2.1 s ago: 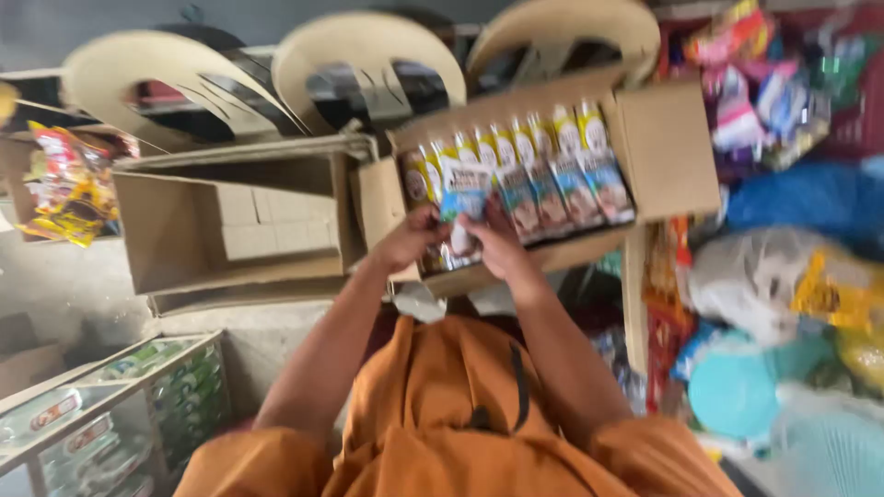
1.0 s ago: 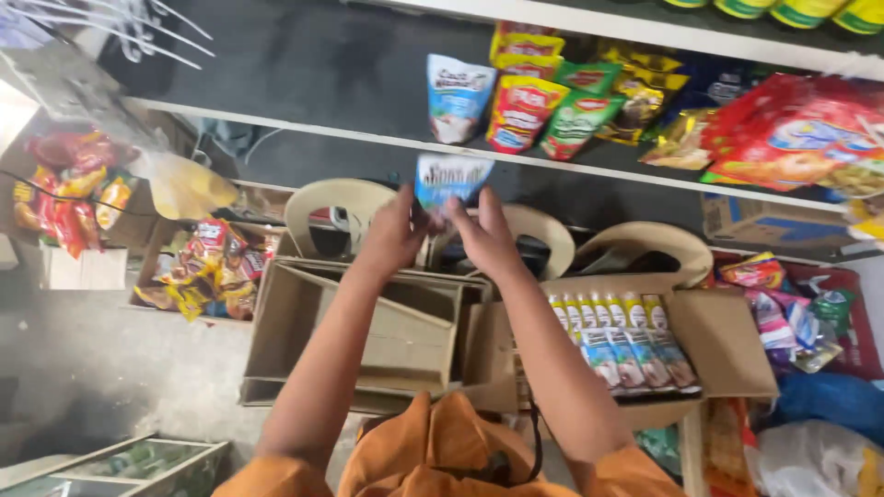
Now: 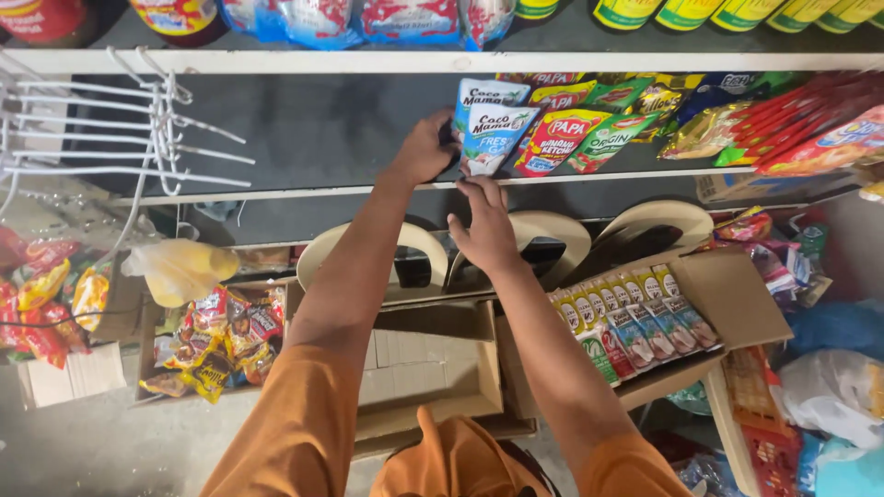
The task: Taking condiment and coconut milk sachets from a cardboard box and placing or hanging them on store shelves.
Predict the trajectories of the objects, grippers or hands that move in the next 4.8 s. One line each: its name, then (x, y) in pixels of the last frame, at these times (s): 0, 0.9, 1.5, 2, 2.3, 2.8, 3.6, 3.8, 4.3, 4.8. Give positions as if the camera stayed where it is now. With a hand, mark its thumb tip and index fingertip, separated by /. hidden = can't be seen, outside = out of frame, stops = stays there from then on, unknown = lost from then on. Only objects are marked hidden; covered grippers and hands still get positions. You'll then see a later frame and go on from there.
blue Coco Mama coconut milk pouch: (631, 338) (631, 338) (631, 338) (631, 338) (621, 335) (626, 345) (450, 227) (405, 144) (434, 95) (458, 92)
left hand: (456, 148)/(460, 121) (457, 155)/(455, 116) (572, 308)/(567, 291) (611, 353)/(600, 348) (616, 352)/(618, 355) (615, 364)/(608, 363) (440, 244)/(430, 221) (380, 161)/(371, 144) (413, 106)/(412, 97) (446, 114)/(442, 99)
right hand: (452, 217)/(459, 186) (455, 239)/(461, 195) (593, 344)/(609, 329) (643, 352)/(663, 347) (646, 363)/(654, 361) (652, 360)/(639, 352) (457, 246)/(473, 223) (414, 173)/(424, 150) (393, 219)/(388, 178) (395, 225)/(392, 182)

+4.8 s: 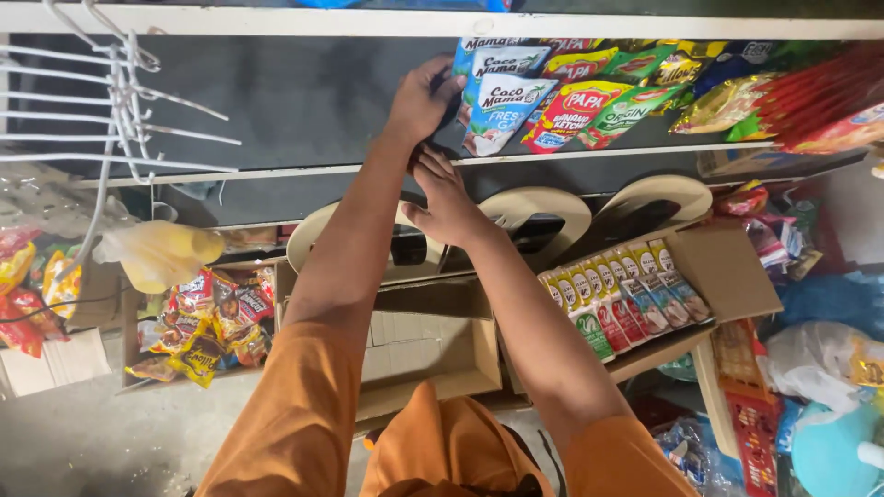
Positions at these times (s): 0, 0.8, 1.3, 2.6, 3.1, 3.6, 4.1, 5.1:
blue Coco Mama coconut milk pouch: (646, 306) (646, 306) (646, 306) (623, 314) (493, 220) (394, 64) (423, 65) hidden
left hand: (464, 78)/(460, 61) (421, 181)/(415, 163) (629, 322)/(621, 310) (625, 340)/(612, 333) (480, 236)/(477, 223) (379, 61)/(377, 63) (409, 55)/(398, 40) (488, 223)/(478, 224)
right hand: (407, 207)/(404, 158) (439, 228)/(445, 198) (637, 327)/(644, 324) (633, 340)/(625, 314) (499, 242)/(517, 208) (365, 163)/(378, 111) (364, 174)/(370, 124) (493, 263)/(496, 246)

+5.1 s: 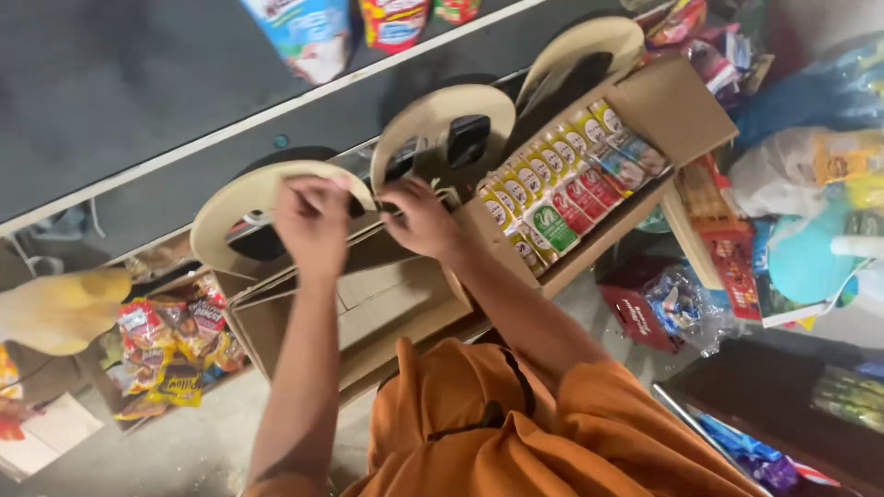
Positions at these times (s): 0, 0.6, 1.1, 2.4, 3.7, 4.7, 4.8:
blue Coco Mama coconut milk pouch: (622, 167) (622, 167) (584, 157) (505, 233) (368, 428) (299, 372) (292, 369)
blue Coco Mama coconut milk pouch: (644, 153) (644, 153) (603, 148) (537, 215) (401, 348) (352, 331) (349, 325)
left hand: (340, 180)/(329, 187) (572, 200)/(567, 210) (593, 176)/(586, 175) (516, 247)/(508, 221) (411, 383)/(378, 352) (366, 359)/(345, 330) (368, 355)/(348, 331)
right hand: (383, 215)/(378, 196) (625, 171)/(632, 176) (612, 165)/(633, 171) (537, 247)/(535, 230) (419, 364)/(415, 338) (384, 329)/(377, 320) (388, 336)/(386, 315)

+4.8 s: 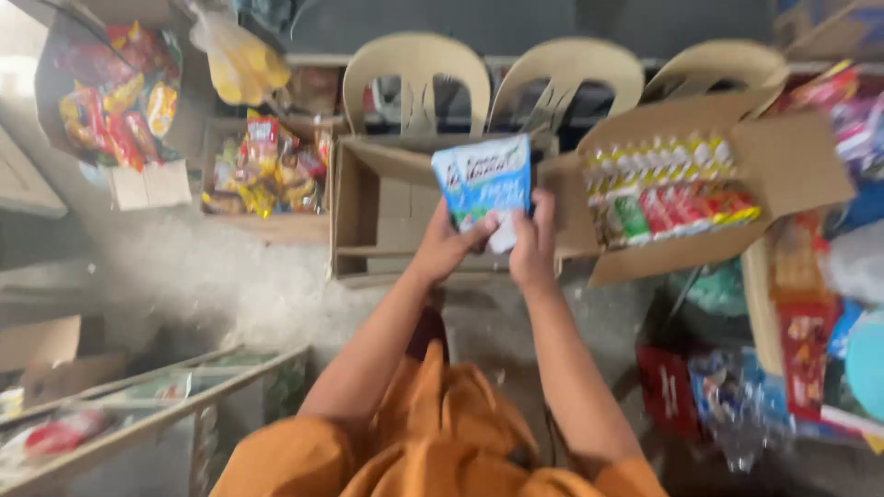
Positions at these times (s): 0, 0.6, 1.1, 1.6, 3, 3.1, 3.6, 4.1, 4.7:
blue Coco Mama coconut milk pouch: (447, 179) outside outside outside outside stops
blue Coco Mama coconut milk pouch: (490, 186) outside outside outside outside outside outside outside outside
left hand: (492, 222)/(479, 198) (440, 4)/outside outside outside outside outside outside outside outside
right hand: (519, 212)/(523, 196) outside outside outside outside outside outside outside outside

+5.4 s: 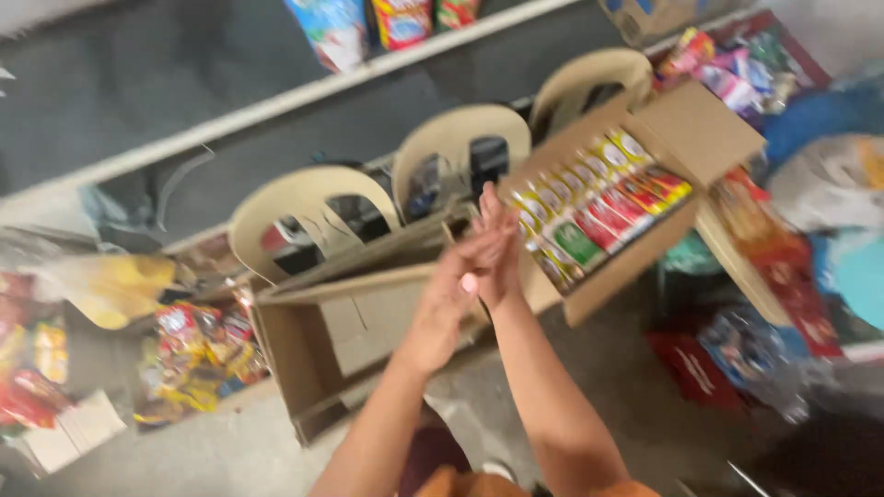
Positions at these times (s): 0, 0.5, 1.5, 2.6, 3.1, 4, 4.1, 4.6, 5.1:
green and white condiment sachet: (573, 243) (573, 243) (573, 263) (606, 241) (589, 242) stops
left hand: (468, 274)/(496, 233) (484, 344)/(483, 316) (587, 275)/(563, 270) (582, 278)/(566, 273) (506, 201)/(511, 208) (12, 316)/outside outside outside outside
right hand: (515, 212)/(491, 186) (604, 346)/(597, 344) (610, 252)/(614, 234) (613, 247)/(613, 237) (532, 225)/(530, 220) (126, 238)/(122, 219) (88, 211)/(84, 187) outside outside

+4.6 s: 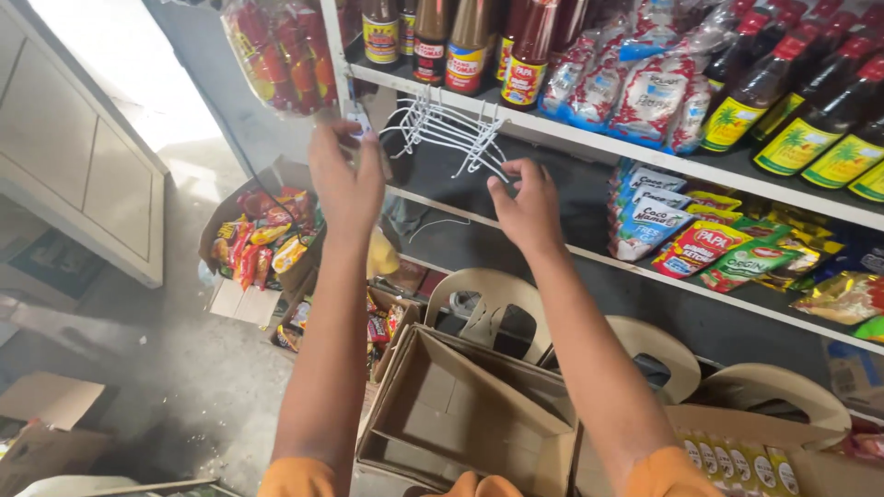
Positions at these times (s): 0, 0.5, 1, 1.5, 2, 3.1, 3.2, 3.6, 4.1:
white wire display hook: hidden (451, 124) outside outside outside outside outside outside hidden
left hand: (374, 135)/(358, 127) (407, 109)/(398, 108) (727, 87)/(715, 48) outside outside (841, 271)/(841, 262) (806, 309)/(803, 300) (732, 431)/(734, 421) outside
right hand: (493, 180)/(508, 167) (484, 164)/(490, 159) (643, 217)/(641, 201) outside outside outside (866, 375)/(882, 349) (730, 418)/(716, 400) outside

